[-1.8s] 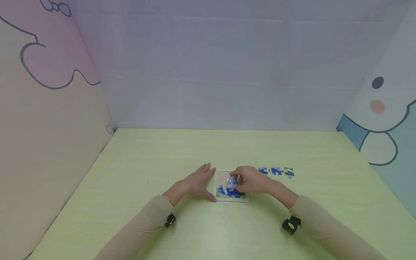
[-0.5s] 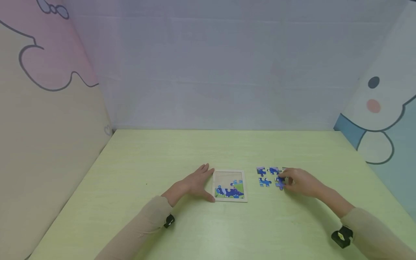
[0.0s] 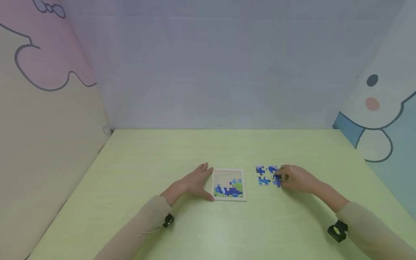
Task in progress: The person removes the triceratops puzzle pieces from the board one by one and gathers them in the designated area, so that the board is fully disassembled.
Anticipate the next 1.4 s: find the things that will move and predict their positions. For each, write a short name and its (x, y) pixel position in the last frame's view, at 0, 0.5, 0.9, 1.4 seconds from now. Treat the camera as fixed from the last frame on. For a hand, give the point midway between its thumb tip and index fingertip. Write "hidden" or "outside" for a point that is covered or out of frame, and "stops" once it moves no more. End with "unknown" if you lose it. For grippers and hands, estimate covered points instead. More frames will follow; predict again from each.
right hand: (277, 179) (277, 179) (270, 177) (243, 178)

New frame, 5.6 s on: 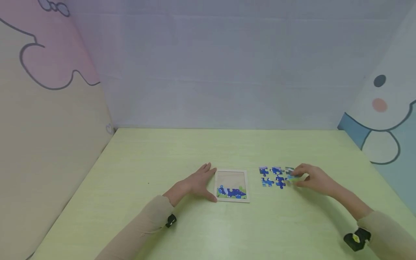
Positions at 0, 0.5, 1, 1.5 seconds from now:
right hand: (291, 181) (293, 185) (293, 185) (281, 179)

